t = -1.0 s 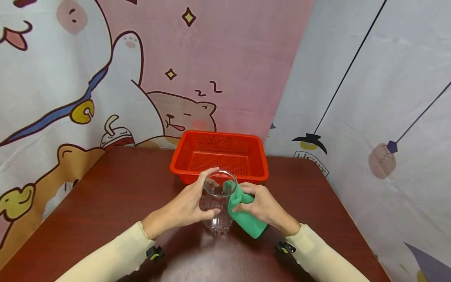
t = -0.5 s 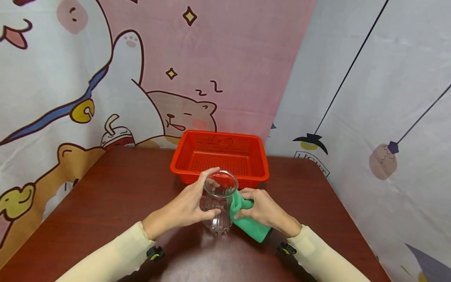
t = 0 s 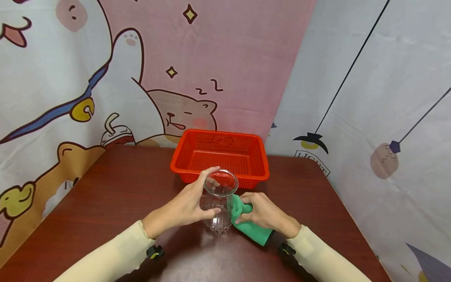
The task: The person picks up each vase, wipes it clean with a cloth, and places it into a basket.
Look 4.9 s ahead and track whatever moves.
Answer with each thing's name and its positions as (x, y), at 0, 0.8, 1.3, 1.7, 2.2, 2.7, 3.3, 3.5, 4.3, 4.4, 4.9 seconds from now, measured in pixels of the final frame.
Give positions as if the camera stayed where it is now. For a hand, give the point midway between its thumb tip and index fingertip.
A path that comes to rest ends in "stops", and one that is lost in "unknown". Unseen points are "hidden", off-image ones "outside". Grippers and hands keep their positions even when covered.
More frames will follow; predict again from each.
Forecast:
green cloth: (248, 222) (248, 224) (248, 225) (249, 225) (248, 223) (247, 219) (245, 211) (244, 209) (245, 198) stops
right hand: (239, 219) (240, 221) (237, 218) (237, 216) (235, 213) (236, 207) (237, 196) (237, 192) (241, 183) stops

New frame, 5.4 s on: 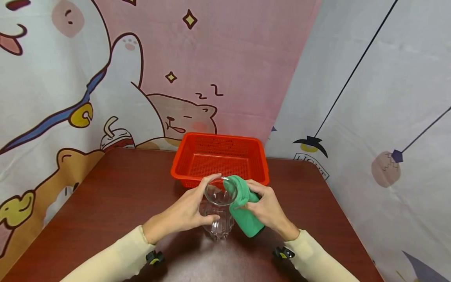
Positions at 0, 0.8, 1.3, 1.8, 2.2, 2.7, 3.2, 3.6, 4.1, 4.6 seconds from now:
green cloth: (245, 208) (246, 221) (248, 230) (248, 231) (248, 230) (246, 228) (245, 223) (245, 217) (247, 209) (249, 208)
right hand: (239, 196) (236, 213) (238, 224) (236, 221) (236, 221) (236, 217) (235, 210) (235, 204) (240, 195) (243, 194)

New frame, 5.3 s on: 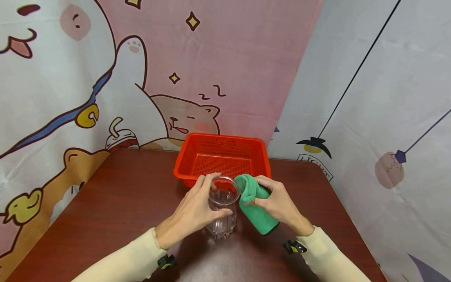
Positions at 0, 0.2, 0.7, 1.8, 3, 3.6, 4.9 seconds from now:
green cloth: (255, 207) (255, 207) (256, 207) (253, 208) (242, 212) (241, 219) (245, 235)
left hand: (232, 194) (231, 193) (227, 193) (224, 193) stops
right hand: (250, 193) (250, 194) (250, 194) (249, 195) (241, 193) (234, 202) (237, 227)

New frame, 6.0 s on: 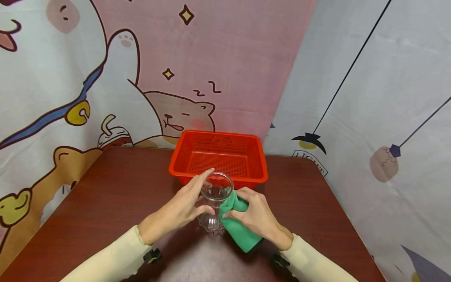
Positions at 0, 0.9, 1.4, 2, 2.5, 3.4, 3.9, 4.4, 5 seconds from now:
green cloth: (239, 222) (240, 209) (240, 209) (239, 216) (241, 225) (243, 231) (243, 231) (241, 224) (238, 215)
right hand: (229, 206) (234, 192) (233, 193) (230, 203) (231, 213) (233, 222) (231, 220) (231, 210) (231, 196)

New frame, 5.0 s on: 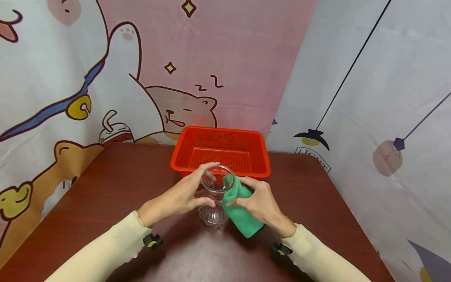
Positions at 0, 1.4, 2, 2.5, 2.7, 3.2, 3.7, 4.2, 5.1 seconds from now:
green cloth: (241, 209) (242, 200) (241, 209) (244, 218) (244, 221) (245, 227) (244, 227) (243, 223) (241, 208)
right hand: (233, 190) (240, 185) (236, 196) (237, 207) (236, 211) (238, 218) (237, 216) (236, 209) (236, 193)

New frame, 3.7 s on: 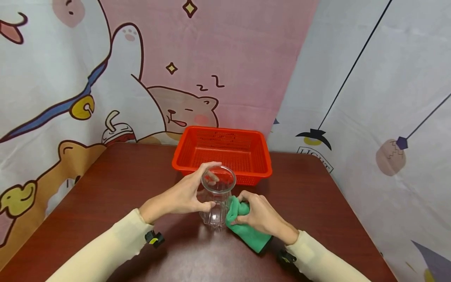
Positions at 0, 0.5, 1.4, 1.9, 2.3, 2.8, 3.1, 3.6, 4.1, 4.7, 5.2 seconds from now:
green cloth: (245, 226) (244, 223) (242, 207) (243, 199) (243, 199) (243, 200) (242, 201) (241, 202) (242, 210) (243, 219) (245, 226)
right hand: (238, 215) (237, 209) (237, 192) (242, 184) (241, 184) (240, 186) (240, 188) (238, 191) (236, 198) (237, 208) (239, 217)

